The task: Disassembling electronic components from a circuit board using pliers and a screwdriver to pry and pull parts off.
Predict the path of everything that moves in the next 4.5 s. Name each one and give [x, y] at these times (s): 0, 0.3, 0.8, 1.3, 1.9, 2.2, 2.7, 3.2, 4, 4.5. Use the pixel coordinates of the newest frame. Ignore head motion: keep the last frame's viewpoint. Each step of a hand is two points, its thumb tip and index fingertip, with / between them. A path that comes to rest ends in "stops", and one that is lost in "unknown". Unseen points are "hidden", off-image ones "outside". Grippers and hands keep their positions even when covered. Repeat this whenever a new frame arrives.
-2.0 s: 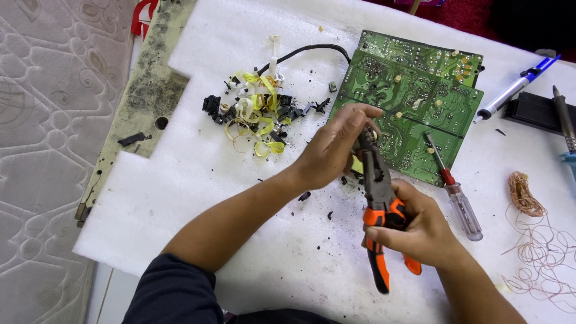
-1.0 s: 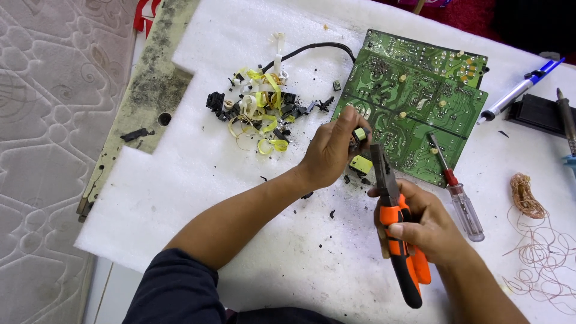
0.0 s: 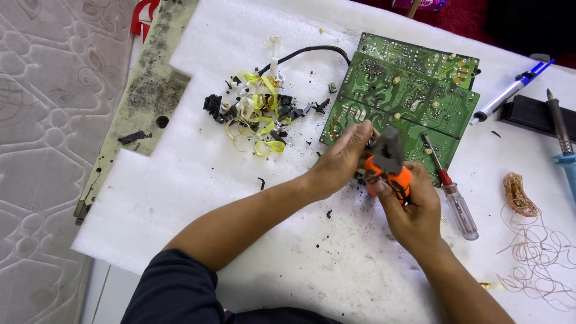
orange and black pliers: [390, 171] [410, 158] [372, 170] [375, 176] [370, 178] [373, 176] [374, 179] [379, 178] stops
small black transformer with copper winding: [371, 144] [340, 103] [339, 97] [327, 98] [346, 101] [353, 104] [354, 107] [350, 96] [357, 101] [358, 101]
left hand: [366, 125]/[381, 145] [344, 88]/[350, 91] [337, 85]/[350, 87] [325, 72]/[339, 98] [344, 94]/[356, 91] [352, 100]/[360, 100] [353, 104]/[358, 104] [350, 102]/[350, 91] [355, 109]/[364, 87] [357, 109]/[364, 90]
right hand: [381, 181]/[384, 172] [394, 180]/[390, 167] [378, 194]/[365, 187] [387, 202]/[377, 204] [380, 203]/[364, 195] [384, 200]/[366, 192] [390, 205]/[367, 196] [402, 190]/[368, 186] [404, 187]/[397, 213] [400, 190]/[379, 201]

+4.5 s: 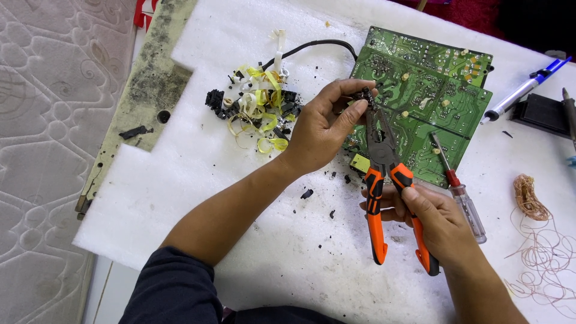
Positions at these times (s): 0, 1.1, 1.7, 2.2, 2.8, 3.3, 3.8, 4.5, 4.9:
small black transformer with copper winding: [364, 97] [360, 111] [346, 115] [339, 107] [350, 101] [349, 109] hidden hidden [341, 106]
left hand: [363, 105]/[372, 86] [356, 104]/[343, 122] [333, 84]/[353, 117] [322, 76]/[350, 109] [348, 85]/[358, 117] [349, 85]/[341, 130] [357, 93]/[332, 130] [357, 94]/[346, 134] [361, 100]/[330, 126]
right hand: [406, 191]/[383, 201] [398, 198]/[387, 219] [386, 202]/[390, 212] [386, 199]/[389, 200] [410, 205]/[390, 175] [395, 208]/[382, 193] [383, 209]/[381, 198] [386, 204]/[383, 195] [392, 205]/[382, 194]

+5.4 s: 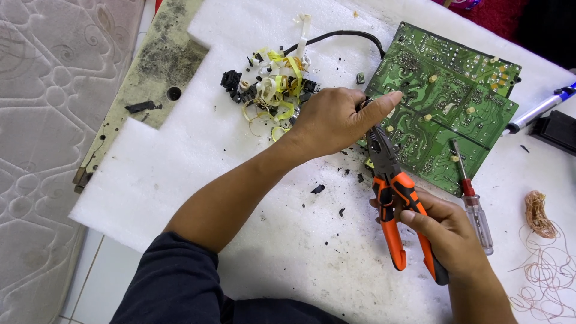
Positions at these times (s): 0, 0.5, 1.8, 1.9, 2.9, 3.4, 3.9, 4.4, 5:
orange and black pliers: [394, 189] [394, 191] [404, 186] [404, 186] [389, 186] [396, 186] [415, 187] [401, 189] [398, 182]
small black transformer with copper winding: [364, 105] [363, 106] [358, 115] [358, 115] [357, 115] [357, 118] [355, 116] [359, 120] [363, 123]
left hand: [394, 99]/[346, 122] [394, 100]/[343, 123] [357, 64]/[373, 116] [357, 65]/[373, 115] [367, 73]/[375, 120] [364, 74]/[373, 119] [364, 62]/[372, 122] [360, 64]/[377, 122] [372, 88]/[382, 122]
right hand: [403, 215]/[386, 194] [399, 215]/[386, 207] [400, 208]/[402, 198] [399, 206]/[403, 197] [376, 212]/[385, 197] [390, 213]/[391, 203] [406, 215]/[416, 201] [400, 218]/[407, 196] [389, 206]/[405, 193]

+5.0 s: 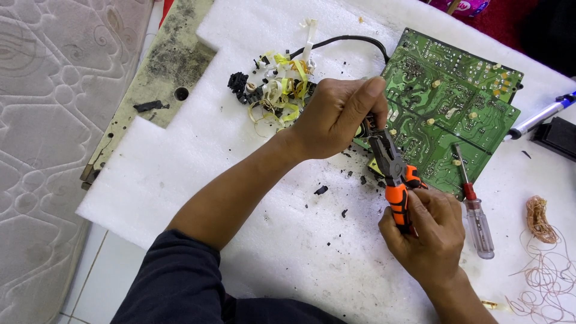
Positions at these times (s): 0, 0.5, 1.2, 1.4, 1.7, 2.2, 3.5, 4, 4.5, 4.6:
orange and black pliers: [400, 184] [401, 183] [400, 183] [398, 180] [396, 172] [403, 181] [403, 177] [400, 181] [395, 178] [406, 179]
small black transformer with copper winding: [367, 124] [362, 124] [365, 123] [361, 121] [356, 117] [362, 122] [360, 120] [368, 127] hidden hidden
left hand: [377, 90]/[385, 124] [371, 78]/[380, 125] [369, 86]/[381, 119] [353, 79]/[375, 119] [340, 70]/[368, 108] [353, 83]/[378, 114] [358, 76]/[376, 115] [368, 81]/[377, 122] [381, 88]/[373, 95] [371, 76]/[362, 113]
right hand: [391, 207]/[406, 195] [384, 204]/[404, 194] [384, 199]/[405, 194] [382, 194]/[402, 187] [382, 188]/[402, 176] [382, 206]/[427, 177] [390, 198]/[424, 161] [388, 203]/[419, 167] [389, 200]/[415, 164] [398, 200]/[424, 160]

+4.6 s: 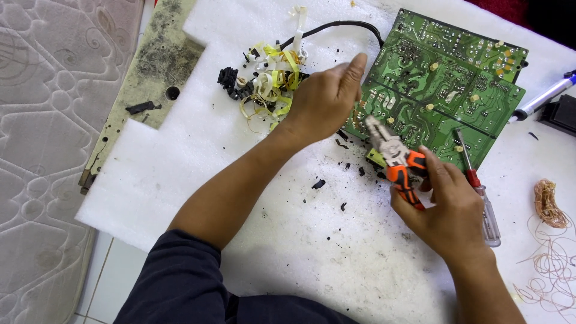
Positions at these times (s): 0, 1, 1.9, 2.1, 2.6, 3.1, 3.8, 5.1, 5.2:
orange and black pliers: [405, 168] [402, 174] [418, 168] [417, 171] [412, 196] [419, 201] [407, 198] [412, 212] [414, 212]
small black transformer with copper winding: hidden hidden hidden hidden [387, 123] [386, 135] [386, 138] [395, 140] [393, 140]
left hand: [361, 63]/[356, 102] [374, 73]/[379, 80] [410, 78]/[405, 82] [420, 70]/[412, 69] [373, 86]/[419, 62] [380, 91]/[433, 80] [387, 85]/[425, 133] [394, 89]/[406, 141] [392, 89]/[408, 141]
right hand: [398, 190]/[423, 148] [398, 198]/[408, 198] [433, 185]/[414, 172] [426, 186]/[411, 173] [443, 213]/[401, 187] [446, 215]/[400, 207] [423, 216]/[394, 198] [418, 234]/[367, 192] [422, 233]/[365, 197]

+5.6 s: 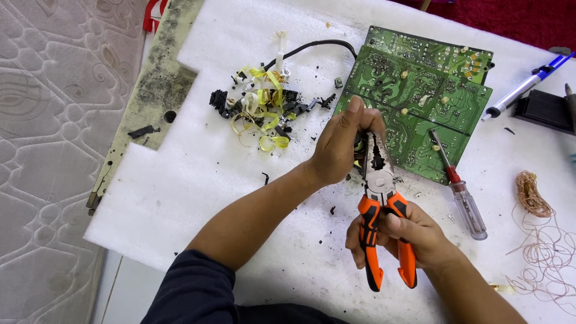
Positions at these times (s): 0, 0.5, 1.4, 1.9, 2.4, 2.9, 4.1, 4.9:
orange and black pliers: [383, 206] [382, 200] [413, 201] [388, 208] stops
small black transformer with copper winding: [360, 144] hidden hidden [398, 154] [408, 146] [385, 180] [382, 171] [401, 137]
left hand: [352, 103]/[378, 143] [357, 104]/[372, 142] [354, 98]/[370, 86] [402, 180]/[416, 149] [412, 161]/[406, 135] [391, 198]/[400, 170] [383, 188]/[397, 165] [403, 121]/[406, 117]
right hand: [389, 219]/[357, 224] [369, 211]/[358, 219] [411, 221]/[410, 220] [418, 180]/[447, 147] [392, 185]/[393, 183] [422, 174]/[420, 170] [439, 197]/[477, 146] [405, 182]/[402, 174]

